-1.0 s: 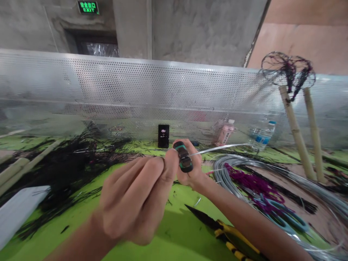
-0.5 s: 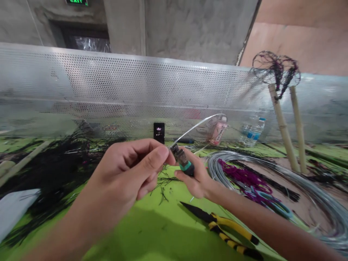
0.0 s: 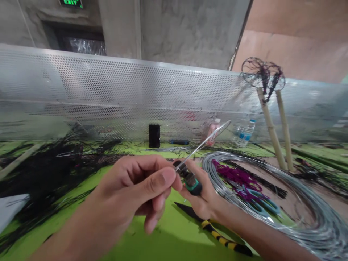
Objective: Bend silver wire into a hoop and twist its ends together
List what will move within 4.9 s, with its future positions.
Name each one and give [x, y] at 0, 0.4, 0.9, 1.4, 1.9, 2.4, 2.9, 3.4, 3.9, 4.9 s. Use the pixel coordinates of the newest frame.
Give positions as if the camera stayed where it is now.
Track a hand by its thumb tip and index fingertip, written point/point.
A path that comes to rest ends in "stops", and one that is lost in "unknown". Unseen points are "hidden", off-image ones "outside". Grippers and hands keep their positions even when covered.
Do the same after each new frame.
curved length of silver wire: [217, 130] [222, 128] [224, 130] [224, 131] [225, 133] [236, 139] [240, 144] [223, 131] [223, 137] [244, 157]
green and black handled pliers: [190, 180] [191, 181] [191, 180] [192, 182] [192, 186] [193, 185] [193, 184] [192, 185] [199, 193] [232, 206]
left hand: [178, 171]/[178, 191] [178, 177]/[180, 186] [179, 174]/[176, 190] [188, 174]/[180, 192] [190, 176]/[181, 197] [194, 179]/[188, 202] [193, 182]/[195, 202] [183, 172]/[182, 188] [192, 177]/[185, 195] [179, 178]/[186, 183]
right hand: [182, 186]/[174, 163] [182, 186]/[176, 163] [182, 185]/[177, 163] [183, 189]/[176, 169] [180, 194]/[174, 182] [178, 193]/[172, 177] [184, 191]/[178, 176] [184, 189]/[179, 181] [193, 199]/[188, 191] [221, 220]/[214, 201]

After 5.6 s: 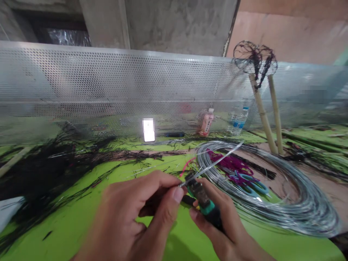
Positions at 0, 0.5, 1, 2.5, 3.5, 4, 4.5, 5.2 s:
curved length of silver wire: [226, 156] [232, 162] [232, 160] [227, 156] [161, 73] [149, 113] [143, 132] [138, 107]
green and black handled pliers: [206, 206] [202, 204] [201, 204] [200, 205] [238, 194] [225, 166] [247, 180] [247, 180]
left hand: [182, 193]/[186, 204] [184, 195]/[185, 215] [189, 193]/[190, 215] [186, 191]/[188, 207] [98, 133]/[107, 133] [115, 157]/[116, 153] unknown
right hand: [195, 207]/[189, 188] [191, 206]/[185, 186] [193, 206]/[186, 188] [190, 211]/[183, 200] [227, 203]/[218, 188] [222, 169]/[232, 172] [199, 174]/[203, 171] [200, 151]/[203, 152]

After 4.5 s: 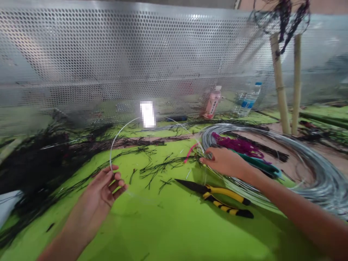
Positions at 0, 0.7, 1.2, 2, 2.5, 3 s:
curved length of silver wire: [140, 117] [128, 81] [135, 142] [135, 141] [140, 144] [134, 151]
right hand: [203, 160]/[207, 156] [207, 135]/[210, 137] [188, 190]/[182, 182] [189, 200]/[184, 208] [190, 202]/[189, 211] [198, 194]/[202, 202]

